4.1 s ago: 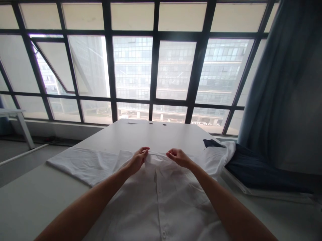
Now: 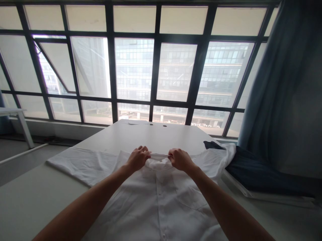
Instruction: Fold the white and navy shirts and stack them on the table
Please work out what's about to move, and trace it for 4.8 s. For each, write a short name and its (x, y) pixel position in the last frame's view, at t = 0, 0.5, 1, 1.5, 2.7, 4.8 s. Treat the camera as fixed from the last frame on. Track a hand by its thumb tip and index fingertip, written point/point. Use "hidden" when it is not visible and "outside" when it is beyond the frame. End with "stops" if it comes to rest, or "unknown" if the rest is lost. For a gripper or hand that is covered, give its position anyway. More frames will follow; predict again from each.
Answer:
left hand: (149, 156)/(151, 155) (148, 155)/(149, 158) (148, 153)/(148, 154) (144, 163)/(151, 159) (143, 147)/(144, 142) (104, 123)/(102, 120)
right hand: (169, 157)/(168, 158) (166, 155)/(168, 158) (171, 156)/(170, 160) (177, 153)/(171, 151) (181, 157)/(179, 152) (192, 168)/(193, 168)

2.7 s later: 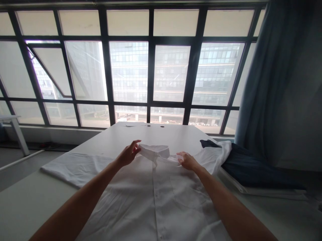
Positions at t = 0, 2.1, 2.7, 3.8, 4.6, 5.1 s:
white button-up shirt: (155, 193) (157, 194) (156, 195) (161, 185) (158, 183) (155, 183)
left hand: (139, 149)/(140, 143) (100, 127)/(97, 124) (135, 171)/(135, 167) (137, 149)/(135, 149) (135, 145)/(133, 144) (134, 154)/(132, 148)
right hand: (178, 157)/(176, 152) (189, 167)/(190, 167) (178, 164)/(180, 164) (181, 216)/(180, 213) (180, 200)/(176, 187) (155, 225)/(149, 190)

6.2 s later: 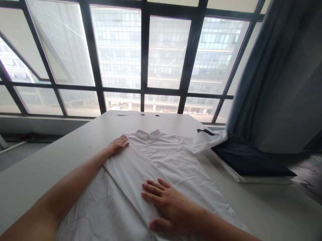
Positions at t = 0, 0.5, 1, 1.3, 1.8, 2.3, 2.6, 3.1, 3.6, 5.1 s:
white button-up shirt: (151, 177) (150, 185) (151, 181) (152, 178) (151, 180) (150, 174) (147, 182) (147, 193) (150, 196) (147, 190)
left hand: (128, 143)/(127, 138) (115, 151)/(106, 156) (140, 157)/(138, 149) (133, 149)/(131, 143) (120, 147)/(118, 142) (120, 147)/(119, 142) (120, 143)/(121, 139) (132, 158)/(122, 138) (121, 163)/(121, 166) (142, 226)/(154, 190)
right hand: (148, 232)/(139, 194) (148, 235)/(139, 196) outside/(136, 201) (148, 229)/(140, 193) (200, 140)/(205, 136) unknown

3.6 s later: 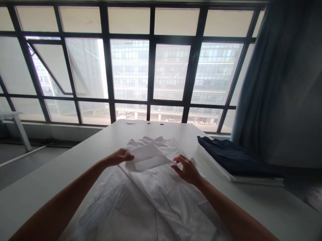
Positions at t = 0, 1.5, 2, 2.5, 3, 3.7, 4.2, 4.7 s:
white button-up shirt: (155, 185) (153, 183) (152, 174) (151, 174) (152, 176) (156, 170) (155, 162) (157, 163)
left hand: (134, 157)/(133, 162) (149, 199)/(158, 179) (149, 193)/(156, 176) (149, 190)/(155, 170) (138, 165)/(139, 157) (150, 168)/(152, 160) (148, 158)/(150, 152) (149, 169)/(152, 161)
right hand: (172, 165)/(173, 163) (180, 159)/(184, 159) (172, 146)/(175, 143) (170, 143)/(173, 140) (166, 163)/(168, 156) (169, 156)/(170, 150) (151, 172)/(149, 163) (167, 167)/(168, 161)

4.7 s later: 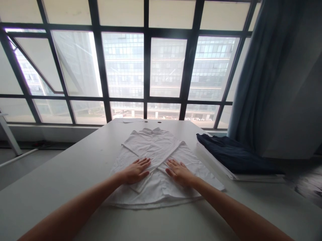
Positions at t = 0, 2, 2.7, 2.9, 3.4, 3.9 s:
white button-up shirt: (156, 165) (163, 170) (158, 174) stops
left hand: (148, 172)/(151, 162) (146, 170)/(149, 169) (146, 190)/(151, 174) (147, 191)/(151, 175) (147, 195)/(153, 176) (153, 219)/(162, 187)
right hand: (167, 168)/(167, 161) (186, 167)/(180, 159) (163, 181)/(158, 167) (161, 182)/(156, 162) (160, 192)/(158, 171) (163, 208)/(158, 173)

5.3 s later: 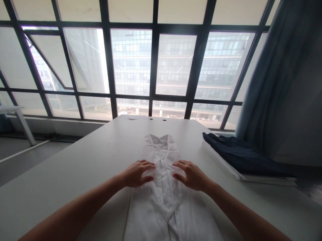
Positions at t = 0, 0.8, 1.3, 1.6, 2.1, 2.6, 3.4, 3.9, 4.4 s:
white button-up shirt: (164, 186) (163, 181) (160, 181) (162, 179) (164, 178) (162, 172) (159, 169) (162, 175) (160, 161)
left hand: (155, 179)/(157, 170) (156, 160)/(158, 153) (154, 142)/(152, 137) (157, 141)/(155, 137) (176, 192)/(181, 178) (172, 184)/(178, 172) (139, 158)/(144, 153) (139, 181)/(144, 176) (145, 155)/(142, 162)
right hand: (172, 175)/(171, 167) (157, 217)/(144, 189) unknown

